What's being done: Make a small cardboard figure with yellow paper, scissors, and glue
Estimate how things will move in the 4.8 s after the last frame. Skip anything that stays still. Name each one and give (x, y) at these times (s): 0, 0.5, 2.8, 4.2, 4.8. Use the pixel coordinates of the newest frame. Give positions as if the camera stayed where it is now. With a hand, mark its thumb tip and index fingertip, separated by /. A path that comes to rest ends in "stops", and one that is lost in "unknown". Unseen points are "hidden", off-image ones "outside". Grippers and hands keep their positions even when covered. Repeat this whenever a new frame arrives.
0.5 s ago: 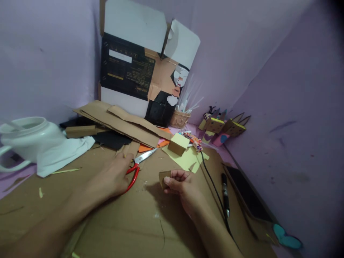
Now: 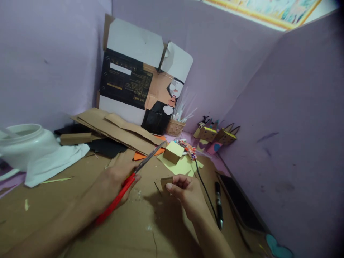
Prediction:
scissors with red and yellow handles: (132, 176) (143, 192) (140, 191) (136, 183) (138, 190)
small brown cardboard piece: (167, 185) (177, 186) (174, 190) (171, 183) (173, 188)
left hand: (139, 176)/(141, 172) (137, 194)/(151, 179) (132, 192)/(146, 187) (135, 185)/(147, 176) (134, 190)/(145, 187)
right hand: (165, 186)/(170, 186) (175, 187)/(176, 186) (170, 187)/(171, 189) (170, 183)/(172, 183) (172, 186)/(168, 184)

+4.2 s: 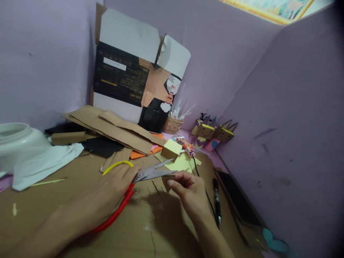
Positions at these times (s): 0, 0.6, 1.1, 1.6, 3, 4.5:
scissors with red and yellow handles: (132, 183) (134, 190) (134, 190) (134, 190) (109, 162) (105, 166)
small brown cardboard piece: (168, 182) (171, 186) (171, 187) (171, 187) (164, 183) (157, 185)
left hand: (131, 185)/(144, 175) (130, 190)/(143, 187) (131, 191)/(141, 191) (127, 190)/(140, 187) (111, 165)/(112, 163) (159, 187)/(152, 188)
right hand: (167, 182)/(169, 182) (169, 184)/(166, 183) (170, 185)/(166, 183) (169, 185)/(169, 186) (171, 184)/(163, 181) (157, 189)/(159, 188)

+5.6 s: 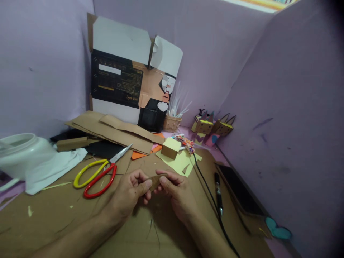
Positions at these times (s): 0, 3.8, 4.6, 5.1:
scissors with red and yellow handles: (106, 166) (143, 187) stops
small brown cardboard piece: (155, 182) (167, 179) stops
left hand: (156, 180)/(149, 186) (139, 189)/(151, 183) (134, 189)/(149, 187) (138, 189)/(150, 186)
right hand: (158, 178)/(155, 172) (165, 176)/(166, 178) (165, 177)/(165, 181) (164, 175)/(168, 180)

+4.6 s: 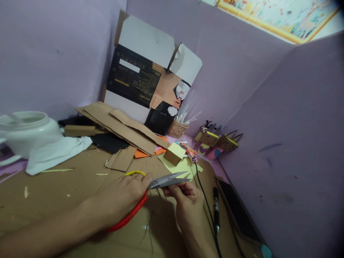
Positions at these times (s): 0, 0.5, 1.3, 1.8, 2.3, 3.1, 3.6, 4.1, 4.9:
scissors with red and yellow handles: (145, 189) (146, 189) (104, 153) (95, 159) (95, 159) (95, 159) (94, 156) (93, 154) (150, 184)
small brown cardboard piece: (170, 186) (170, 184) (156, 193) (156, 194) (162, 182) (161, 184) (169, 178) (174, 175) (187, 175)
left hand: (136, 189)/(149, 189) (140, 189)/(151, 189) (116, 154)/(114, 155) (159, 193)/(151, 190) (150, 175)/(143, 173) (146, 175)/(145, 172) unknown
right hand: (169, 182)/(168, 186) (169, 180)/(171, 186) (158, 186)/(163, 189) (157, 186)/(162, 187) (163, 181)/(165, 183) (163, 181)/(165, 183) (168, 178)/(171, 179) (173, 176)/(175, 176) (180, 173)/(184, 172)

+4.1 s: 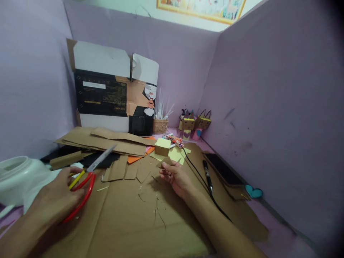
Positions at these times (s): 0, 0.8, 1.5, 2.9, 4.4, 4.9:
scissors with red and yellow handles: (88, 173) (142, 175) (147, 168) (157, 180) (156, 183) (126, 169)
small brown cardboard piece: (163, 163) (173, 158) (170, 166) (182, 157) (181, 160) (177, 157)
left hand: (86, 178)/(82, 171) (146, 172)/(150, 165) (156, 167)/(154, 157) (155, 177)/(160, 170) (153, 179)/(160, 173) (132, 163)/(128, 165)
right hand: (162, 164)/(165, 164) (166, 159)/(170, 158) (163, 169)/(167, 162) (174, 161)/(178, 155) (172, 164)/(176, 156) (176, 159)/(177, 160)

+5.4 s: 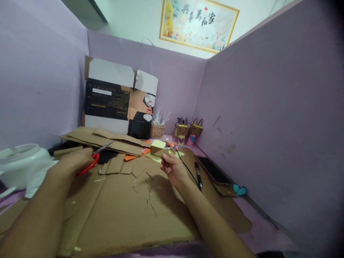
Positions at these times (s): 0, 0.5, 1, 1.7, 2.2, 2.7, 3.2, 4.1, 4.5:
scissors with red and yellow handles: (109, 158) (93, 162) (88, 166) stops
small brown cardboard piece: (164, 154) (159, 154) (160, 153) (152, 160) (150, 160) (150, 162) (150, 164) (150, 165) (151, 160)
small brown cardboard piece: (138, 168) (138, 168) (139, 170) (149, 156) (149, 159) (149, 161) (149, 163) (149, 164) (150, 160)
right hand: (163, 155)/(166, 157) (163, 155)/(163, 157) (161, 159)/(166, 155) (153, 162)/(154, 159) (152, 162)/(153, 159) (151, 162)/(151, 162) (152, 162)/(153, 164) (153, 161)/(153, 165) (154, 162)/(154, 160)

